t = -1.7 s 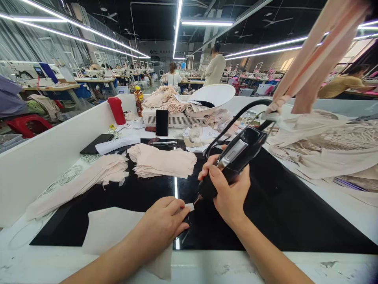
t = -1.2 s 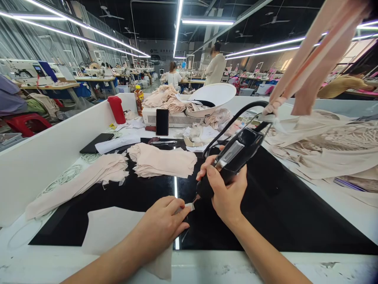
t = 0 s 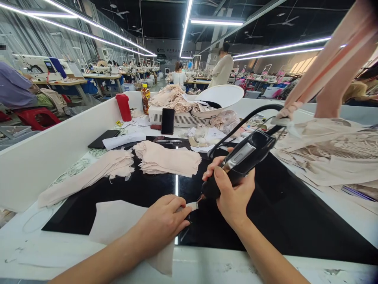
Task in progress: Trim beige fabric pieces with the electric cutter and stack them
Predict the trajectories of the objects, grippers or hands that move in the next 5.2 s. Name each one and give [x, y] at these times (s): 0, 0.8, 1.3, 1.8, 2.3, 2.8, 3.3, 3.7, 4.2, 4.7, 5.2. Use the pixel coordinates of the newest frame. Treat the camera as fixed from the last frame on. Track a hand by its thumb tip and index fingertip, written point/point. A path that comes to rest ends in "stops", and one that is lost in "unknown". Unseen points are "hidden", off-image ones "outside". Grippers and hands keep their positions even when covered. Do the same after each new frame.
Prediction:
black electric cutter: [239, 162] [229, 163] [235, 163] [237, 165] [234, 168] [243, 168] [248, 176] [259, 187] [265, 196] [253, 182] [258, 188]
beige fabric piece: [135, 227] [136, 228] [136, 228] [135, 228] [135, 228] [136, 228] [138, 220] [141, 219] [144, 217] [148, 216] [147, 215]
left hand: [187, 221]/[192, 211] [182, 219]/[188, 215] [184, 219]/[190, 214] [182, 220]/[189, 215] [181, 220]/[189, 215] [180, 220]/[188, 215] [164, 220]/[178, 212] [174, 225]/[180, 216] [188, 256]/[189, 221] [189, 260]/[191, 222] [185, 261]/[188, 224]
right hand: [212, 166]/[227, 160] [204, 166]/[219, 158] [209, 164]/[224, 160] [211, 166]/[226, 158] [208, 170]/[222, 160] [213, 172]/[229, 159] [214, 179]/[233, 169] [218, 189]/[241, 178] [218, 197]/[247, 181] [215, 186]/[237, 170] [217, 190]/[238, 174]

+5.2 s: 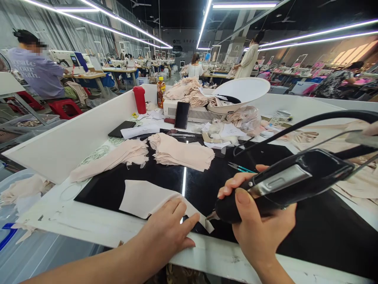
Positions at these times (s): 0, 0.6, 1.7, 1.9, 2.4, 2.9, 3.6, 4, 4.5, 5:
black electric cutter: [281, 184] [282, 179] [250, 169] [259, 177] [261, 178] [248, 168] [246, 162] [236, 161] [259, 164] [270, 185]
beige fabric piece: [158, 201] [159, 201] [161, 200] [162, 198] [163, 198] [162, 197] [163, 196] [163, 196] [168, 202] [172, 201]
left hand: [191, 247]/[197, 214] [192, 251]/[199, 215] [192, 255]/[198, 222] [182, 239]/[191, 219] [187, 247]/[192, 217] [190, 251]/[192, 218] [190, 252]/[193, 218] [191, 252]/[193, 218] [159, 202]/[175, 200] [175, 209]/[178, 201]
right hand: [233, 183]/[258, 169] [235, 179]/[259, 165] [213, 172]/[233, 162] [216, 178]/[242, 163] [215, 179]/[241, 164] [211, 172]/[234, 158] [209, 163]/[231, 155] [205, 163]/[224, 155] [222, 168]/[241, 156] [227, 190]/[246, 169]

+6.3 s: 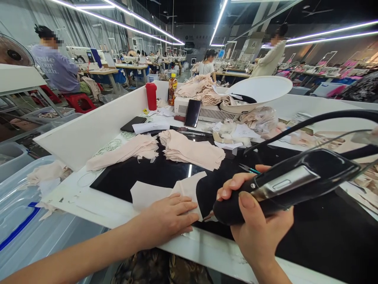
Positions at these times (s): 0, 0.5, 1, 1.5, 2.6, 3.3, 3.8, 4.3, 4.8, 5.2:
black electric cutter: [285, 185] [278, 174] [280, 170] [271, 167] [295, 179] [293, 186] [296, 191] [297, 191] [296, 189] [286, 182]
beige fabric piece: [176, 196] [175, 195] [175, 195] [176, 197] [180, 205] [176, 222] [184, 235] [183, 238] [186, 240] [187, 241]
left hand: [194, 230]/[199, 219] [194, 237]/[199, 219] [196, 255]/[201, 220] [201, 267]/[203, 223] [201, 240]/[203, 219] [212, 282]/[210, 231] [199, 212]/[204, 212] [195, 234]/[204, 220] [196, 241]/[206, 221] [197, 241]/[207, 222]
right hand: [236, 187]/[257, 169] [235, 172]/[258, 160] [232, 169]/[256, 158] [229, 166]/[253, 156] [243, 175]/[269, 164] [242, 183]/[264, 168] [247, 189]/[268, 172] [247, 188]/[269, 173] [248, 187]/[271, 172] [238, 180]/[264, 169]

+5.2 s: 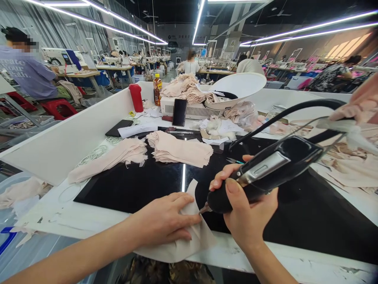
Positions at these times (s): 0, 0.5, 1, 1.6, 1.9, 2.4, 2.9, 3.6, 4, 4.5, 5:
black electric cutter: [264, 173] [255, 168] [263, 173] [265, 171] [263, 172] [251, 164] [243, 160] [231, 153] [239, 150] [271, 149] [271, 149]
beige fabric piece: [183, 241] [185, 242] [188, 238] [193, 239] [194, 239] [194, 239] [195, 240] [195, 239] [194, 228] [188, 232] [201, 256]
left hand: [193, 240]/[201, 219] [195, 244]/[202, 221] [194, 207]/[200, 206] [188, 213]/[195, 208] [188, 227]/[195, 213] [188, 228]/[195, 213] [189, 228]/[196, 213] [189, 229]/[197, 213] [187, 203]/[194, 197] [174, 193]/[179, 201] [169, 188]/[177, 195]
right hand: [223, 176]/[245, 162] [221, 170]/[241, 161] [224, 176]/[246, 161] [225, 176]/[247, 160] [225, 175]/[245, 159] [219, 167]/[239, 158] [215, 163]/[232, 154] [208, 156]/[226, 150] [215, 153]/[230, 150] [209, 179]/[206, 177] [180, 196]/[179, 214]

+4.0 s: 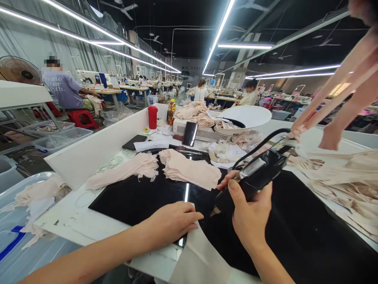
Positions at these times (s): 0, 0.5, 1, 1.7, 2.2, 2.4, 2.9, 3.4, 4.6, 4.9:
black electric cutter: [251, 179] [280, 182] stops
beige fabric piece: [201, 256] [194, 258] [213, 277] [183, 190] [190, 170] stops
beige fabric piece: hidden hidden hidden hidden hidden hidden [131, 168] [126, 169] [174, 221] [162, 236]
left hand: [194, 226]/[202, 220] [181, 213]/[186, 222] [183, 205]/[189, 214] [180, 173]/[178, 171] [177, 151]/[175, 150] [172, 154]/[170, 151] [134, 164]/[132, 160] [135, 162]/[139, 162] [181, 204]/[179, 206] [188, 215]/[180, 221]
right hand: [227, 177]/[241, 176] [220, 203]/[216, 201] [192, 216]/[187, 236] [181, 182]/[178, 187] [207, 166]/[207, 162] [207, 170]/[205, 165] [194, 190]/[189, 188] [171, 211]/[170, 213] [202, 216]/[197, 215] [209, 215]/[209, 196]

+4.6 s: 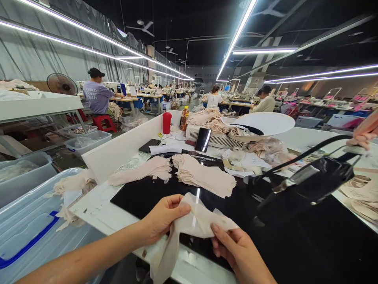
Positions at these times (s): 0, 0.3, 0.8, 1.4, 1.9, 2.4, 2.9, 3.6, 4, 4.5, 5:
black electric cutter: [304, 189] [304, 189] [304, 189] [304, 189] [304, 189] [306, 179] [263, 165] [259, 163] [259, 164] [257, 164] [253, 164]
beige fabric piece: [186, 223] [175, 235] [182, 243] [190, 227] [197, 233] [208, 247] [212, 253] [211, 254] [210, 254] [211, 254] [212, 258]
left hand: [195, 206]/[191, 210] [201, 217]/[193, 224] [205, 216]/[196, 224] [202, 203]/[203, 203] [210, 238]/[213, 232] [225, 243]/[225, 229] [224, 245]/[224, 231] stops
right hand: [215, 222]/[210, 221] [222, 222]/[223, 203] [187, 260]/[194, 266] [220, 244]/[220, 244] [247, 261]/[250, 277] [273, 200]/[288, 185] [245, 175]/[259, 172] [241, 178]/[255, 173] [242, 177]/[255, 173] [240, 177]/[254, 171] [236, 178]/[249, 173]

